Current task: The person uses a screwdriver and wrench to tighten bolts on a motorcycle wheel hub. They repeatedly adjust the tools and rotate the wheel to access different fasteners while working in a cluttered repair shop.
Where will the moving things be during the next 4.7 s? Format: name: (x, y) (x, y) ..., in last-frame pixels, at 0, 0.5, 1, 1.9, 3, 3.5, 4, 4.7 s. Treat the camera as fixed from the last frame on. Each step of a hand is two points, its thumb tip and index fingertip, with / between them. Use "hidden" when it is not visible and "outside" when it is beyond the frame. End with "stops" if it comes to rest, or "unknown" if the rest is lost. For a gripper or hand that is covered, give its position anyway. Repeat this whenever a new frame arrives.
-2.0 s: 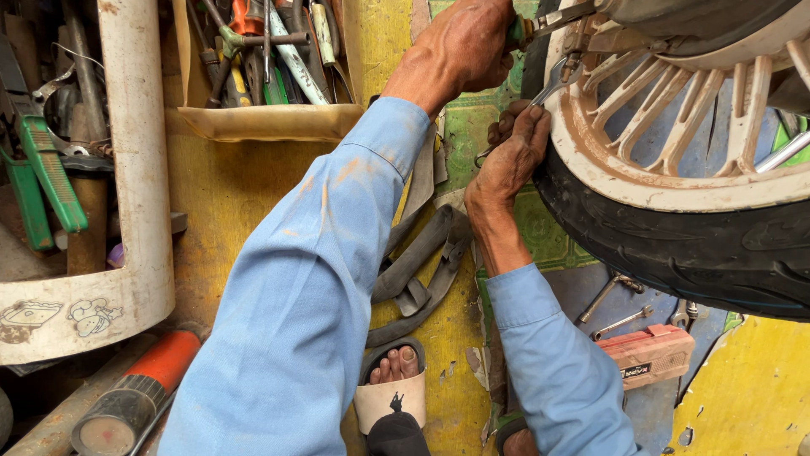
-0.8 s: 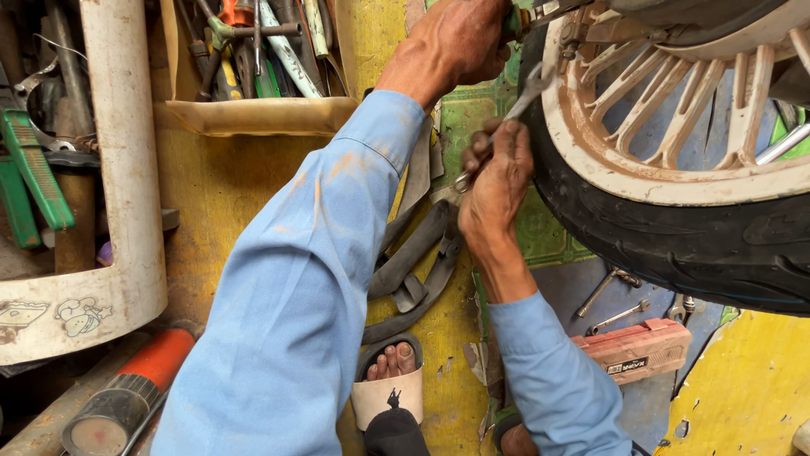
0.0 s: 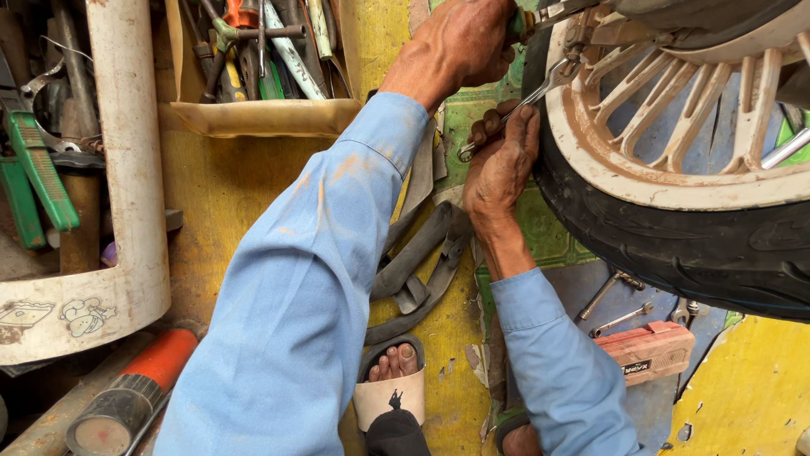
silver combination wrench: (516, 109) (520, 105) (537, 103) (523, 106) (509, 119) (521, 106) (518, 100) (520, 116)
right hand: (531, 105)/(504, 113) (533, 99)/(507, 107) (544, 98)/(544, 103) (537, 105)/(508, 115) (526, 113)/(498, 121) (534, 104)/(505, 115) (536, 91)/(509, 103) (535, 116)/(518, 123)

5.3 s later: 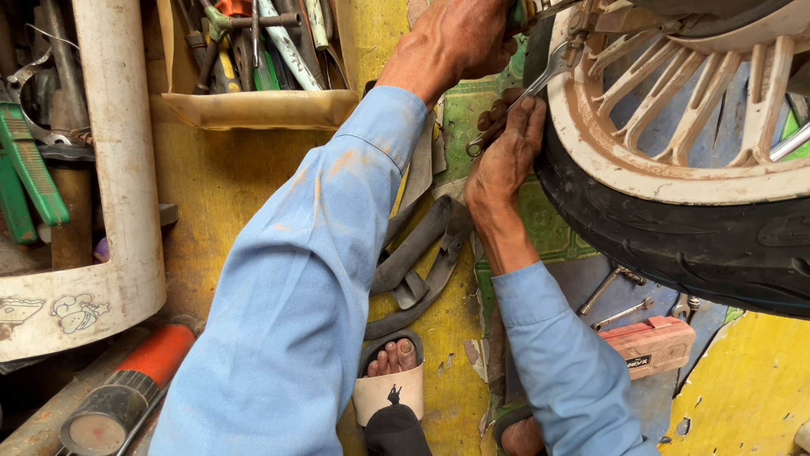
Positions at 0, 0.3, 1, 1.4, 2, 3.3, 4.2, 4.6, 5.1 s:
silver combination wrench: (523, 99) (522, 98) (524, 90) (517, 87) (520, 85) (537, 93) (502, 116) (516, 110) (529, 98)
left hand: (508, 42)/(505, 15) (507, 42)/(504, 17) (508, 41)/(503, 17) (507, 42)/(502, 21) (510, 40)/(505, 23) (510, 39)/(502, 26) (510, 41)/(501, 26) (510, 40)/(498, 28) (509, 41)/(494, 31)
right hand: (531, 97)/(509, 99) (531, 98)/(508, 100) (535, 90)/(509, 94) (525, 83)/(505, 86) (534, 80)/(525, 80) (538, 99)/(510, 100) (519, 108)/(493, 118) (527, 108)/(498, 117) (540, 96)/(510, 105)

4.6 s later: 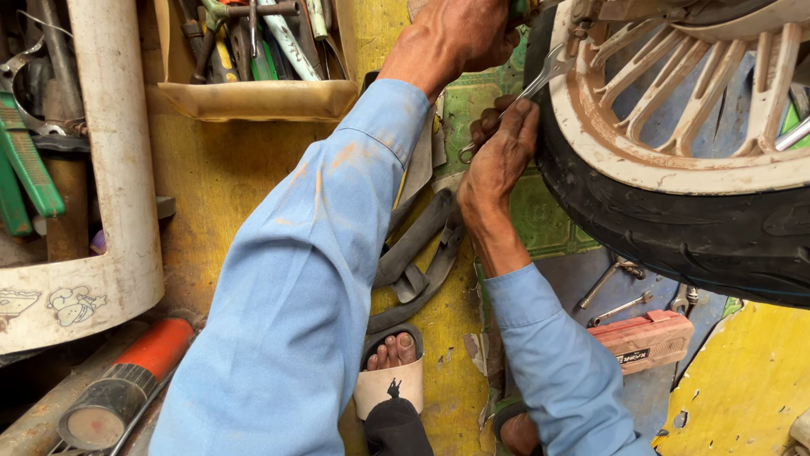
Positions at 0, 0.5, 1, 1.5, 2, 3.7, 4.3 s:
silver combination wrench: (516, 101) (530, 89) (491, 106) (527, 97) (529, 89) (495, 117) (524, 87)
right hand: (528, 99)/(499, 108) (541, 87)/(511, 97) (504, 97)/(480, 108) (535, 94)/(507, 106) (538, 86)/(509, 96) (512, 102)/(485, 112) (535, 84)/(507, 94)

